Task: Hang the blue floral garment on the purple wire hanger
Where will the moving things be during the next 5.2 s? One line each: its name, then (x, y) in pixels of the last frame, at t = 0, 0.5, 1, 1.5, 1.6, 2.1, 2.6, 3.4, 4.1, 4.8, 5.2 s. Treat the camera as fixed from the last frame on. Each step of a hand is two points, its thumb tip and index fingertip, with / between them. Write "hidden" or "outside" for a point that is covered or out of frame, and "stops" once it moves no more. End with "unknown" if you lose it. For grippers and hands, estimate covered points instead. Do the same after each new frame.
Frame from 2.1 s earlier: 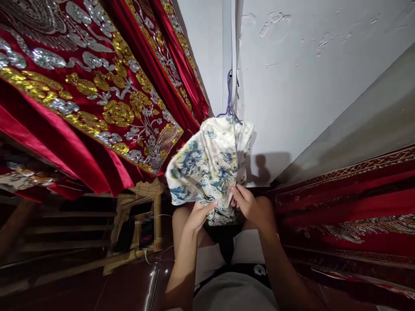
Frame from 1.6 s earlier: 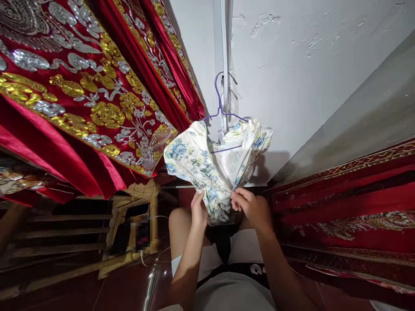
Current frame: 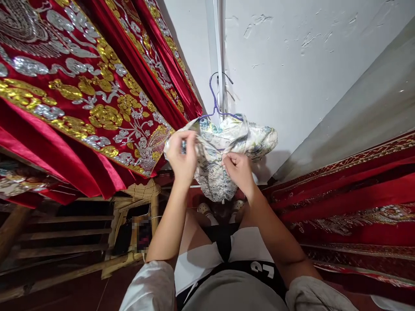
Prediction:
blue floral garment: (219, 158) (228, 157) (233, 156) (234, 176) (232, 184) (230, 204) (214, 190) (211, 175) (220, 175) (218, 165) (217, 164)
purple wire hanger: (217, 117) (217, 117) (217, 117) (217, 117) (217, 117) (217, 117) (217, 117) (230, 125) (215, 123) stops
left hand: (191, 134)/(194, 136) (173, 139)/(172, 144) (174, 148)/(171, 155) (211, 177)/(202, 181) (220, 181)/(210, 185) (223, 202)/(225, 206) (186, 194)/(186, 194) (186, 156)/(184, 149) (178, 153)/(178, 153) (177, 150)/(178, 152) (172, 144)/(172, 148)
right hand: (222, 156)/(224, 168) (230, 182)/(233, 194) (225, 188)/(228, 198) (236, 191)/(239, 202) (236, 184)/(235, 195) (228, 195)/(231, 194) (227, 153)/(220, 147) (243, 156)/(247, 160) (250, 139)/(251, 127) (251, 136)/(258, 123) (253, 135)/(254, 138)

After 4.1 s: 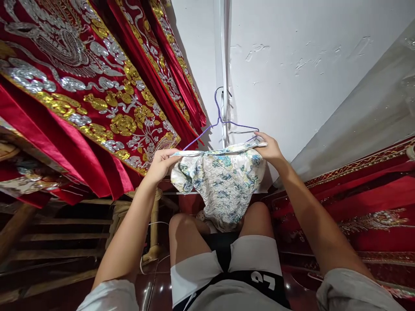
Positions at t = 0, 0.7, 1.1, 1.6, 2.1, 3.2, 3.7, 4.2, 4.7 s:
blue floral garment: (222, 180) (221, 171) (220, 170) (240, 171) (235, 164) (233, 176) (220, 175) (217, 179) (220, 178)
purple wire hanger: (220, 132) (221, 130) (221, 130) (224, 128) (220, 120) (247, 129) (225, 137) (232, 125) (232, 125)
left hand: (184, 158)/(183, 158) (183, 155)/(183, 157) (179, 149)/(178, 153) (195, 136)/(198, 135) (191, 135)/(191, 136) unknown
right hand: (251, 147)/(252, 136) (251, 144)/(258, 132) (254, 144)/(255, 145) unknown

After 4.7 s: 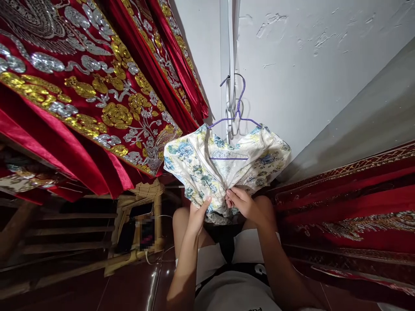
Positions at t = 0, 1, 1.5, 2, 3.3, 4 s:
blue floral garment: (224, 173) (233, 165) (234, 164) (231, 160) (233, 174) (233, 205)
left hand: (210, 197)/(205, 187) (232, 191)/(231, 197) (227, 148)/(230, 134) (227, 136)/(228, 134) (191, 170)/(191, 173) (241, 183)/(245, 176)
right hand: (225, 190)/(228, 203) (241, 126)/(239, 140) (230, 147)/(232, 144) (230, 137)/(230, 137) (239, 185)/(243, 196) (235, 183)/(227, 186)

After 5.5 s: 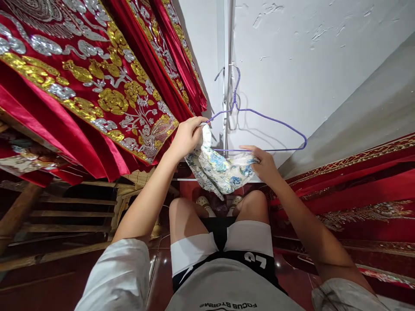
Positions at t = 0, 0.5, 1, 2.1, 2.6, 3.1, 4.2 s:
blue floral garment: (220, 168) (233, 164) (235, 161) (191, 156) (215, 165) (208, 160) (215, 157)
purple wire hanger: (243, 126) (232, 121) (229, 118) hidden hidden (224, 108) (224, 108)
left hand: (202, 127)/(211, 125) (197, 120)/(193, 120) (192, 128)/(192, 133) unknown
right hand: (251, 164)/(240, 150) (281, 145)/(286, 150) (250, 144)/(249, 138) (228, 202)/(214, 188) (234, 183)/(232, 187) (225, 185)/(227, 196) (238, 116)/(233, 131)

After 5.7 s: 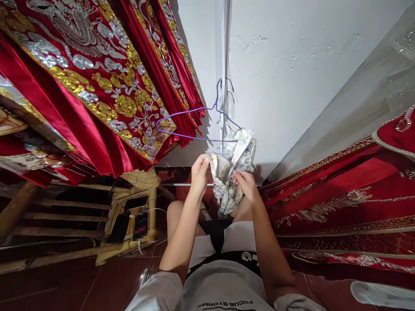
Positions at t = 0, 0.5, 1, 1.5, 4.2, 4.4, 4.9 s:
blue floral garment: (232, 171) (223, 185) (227, 183) (211, 171) (230, 147) (221, 153) (178, 197)
purple wire hanger: (209, 122) (209, 122) (209, 122) (209, 122) (211, 104) (194, 111) (190, 148)
left hand: (209, 158)/(212, 162) (215, 166)/(224, 161) (207, 190)/(199, 197) (172, 152)/(177, 150) (191, 117)/(187, 126) (192, 118)/(189, 126) (207, 121)/(218, 134)
right hand: (232, 171)/(232, 180) (215, 193)/(218, 183) (236, 154)/(232, 148) (234, 146)/(234, 147) (273, 105)/(247, 102) (233, 137)/(219, 127) (216, 177)/(220, 139)

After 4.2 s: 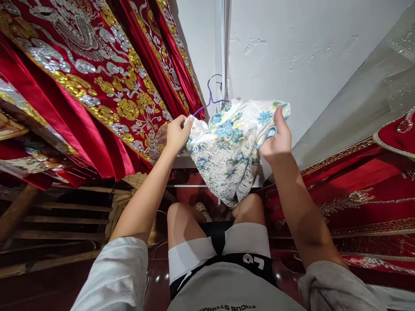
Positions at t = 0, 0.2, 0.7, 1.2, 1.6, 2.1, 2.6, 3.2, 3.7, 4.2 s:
blue floral garment: (230, 149) (222, 155) (179, 200) (215, 162) (218, 168) (218, 168) (218, 169) (226, 163) (226, 165) (220, 156)
purple wire hanger: (211, 107) (194, 114) (190, 152) (237, 119) (222, 127) (228, 129) stops
left hand: (191, 119)/(187, 128) (192, 120)/(189, 128) (207, 123)/(219, 136) (200, 135)/(211, 140) (206, 184)/(204, 174) (209, 192)/(204, 179) (209, 193)/(196, 182) (229, 195)/(230, 200) (224, 150)/(226, 142) (165, 135)/(167, 140)
right hand: (273, 107)/(246, 104) (234, 140)/(219, 130) (217, 179)/(220, 141) (249, 151)/(259, 120) (240, 154)/(244, 126) (222, 187)/(223, 197) (229, 194)/(233, 202) (235, 161)/(233, 165) (231, 143)/(228, 149) (229, 166)/(228, 171)

